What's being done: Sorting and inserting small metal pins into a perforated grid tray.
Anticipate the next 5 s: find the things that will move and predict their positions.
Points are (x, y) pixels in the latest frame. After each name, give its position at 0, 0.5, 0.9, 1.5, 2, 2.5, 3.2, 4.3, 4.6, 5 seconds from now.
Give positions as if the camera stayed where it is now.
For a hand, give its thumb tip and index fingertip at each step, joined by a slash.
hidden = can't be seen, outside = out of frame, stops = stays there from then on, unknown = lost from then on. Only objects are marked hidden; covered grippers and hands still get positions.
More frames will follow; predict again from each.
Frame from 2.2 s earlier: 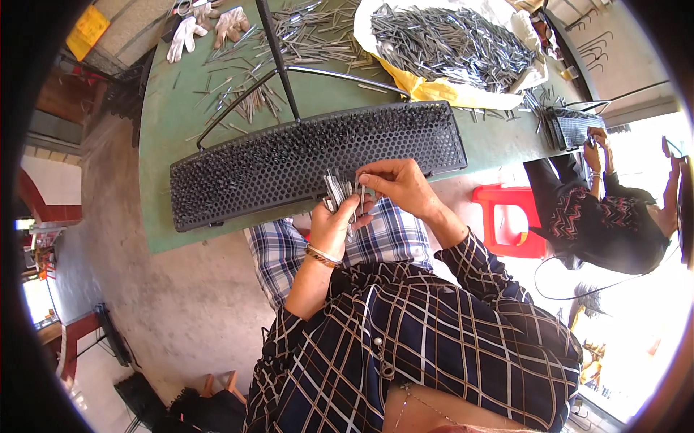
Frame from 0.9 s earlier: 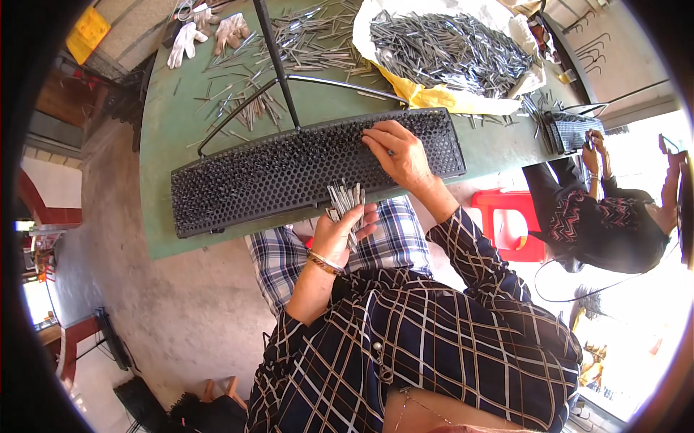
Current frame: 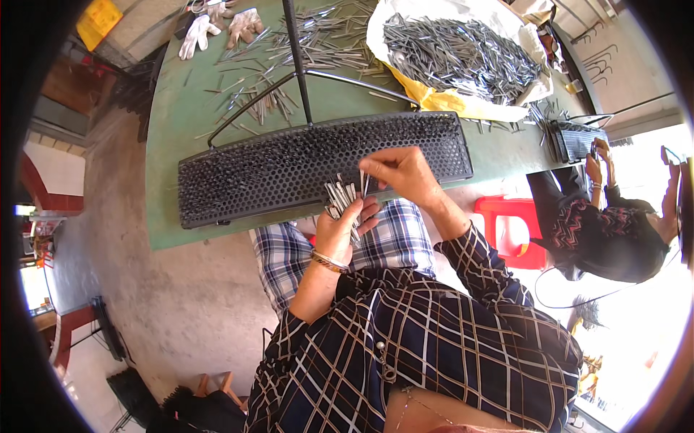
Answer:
bundle of metal pins: (343, 201) (347, 203) (346, 205) (343, 196) (346, 196) (339, 199) (344, 204) (346, 201) (348, 201) (357, 200)
left hand: (361, 200)/(363, 194) (360, 204)/(365, 200) (360, 203)/(364, 200) (362, 197)/(366, 192) (362, 195)/(366, 192) (357, 195)/(362, 193) (360, 202)/(364, 201) (361, 204)/(364, 199) (362, 204)/(366, 199) (372, 204)/(376, 200)
right hand: (365, 166)/(365, 165) (351, 140)/(351, 132) (346, 152)/(347, 144) (358, 184)/(358, 179) (364, 169)/(365, 168) (368, 170)/(366, 170) (365, 140)/(364, 133) (360, 153)/(358, 143) (363, 152)/(362, 140) (371, 179)/(371, 175)

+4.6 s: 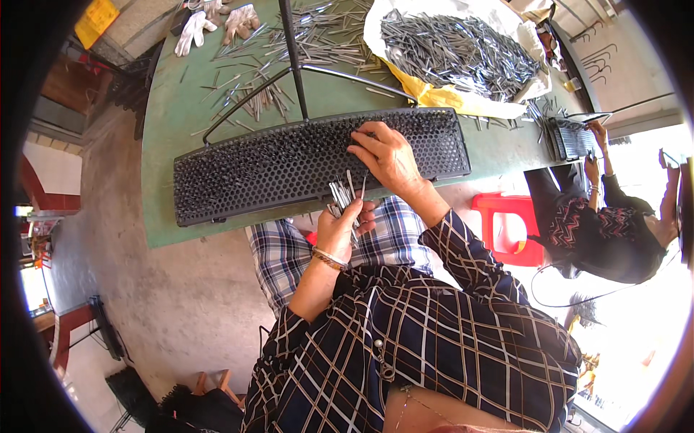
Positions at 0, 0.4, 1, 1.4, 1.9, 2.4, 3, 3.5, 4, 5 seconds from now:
bundle of metal pins: (344, 198) (353, 196) (356, 201) (358, 198) (361, 198) (361, 199) (360, 199) (356, 193) (359, 193) (362, 196)
left hand: (358, 201)/(362, 196) (367, 201)/(372, 197) (370, 198)/(375, 198) (369, 199)/(377, 198) (371, 201)/(377, 197) (372, 204)/(380, 198) (370, 202)/(379, 197) (369, 198)/(375, 193) (374, 197)/(380, 192) (377, 200)/(382, 198)
right hand: (358, 148)/(357, 136) (367, 176)/(367, 172) (390, 129)/(390, 120) (387, 132)/(388, 123) (388, 138)/(387, 127) (383, 144)/(385, 139) (386, 132)/(389, 127) (384, 155)/(391, 150) (399, 155)/(397, 153) (408, 128)/(407, 120)

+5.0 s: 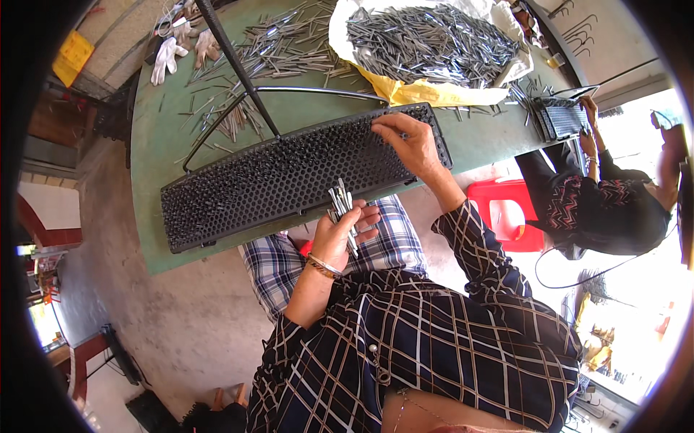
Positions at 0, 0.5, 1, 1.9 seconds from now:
right hand: (380, 131)/(378, 123) (378, 142)/(375, 133) (370, 157)/(370, 149) (349, 176)/(346, 169)

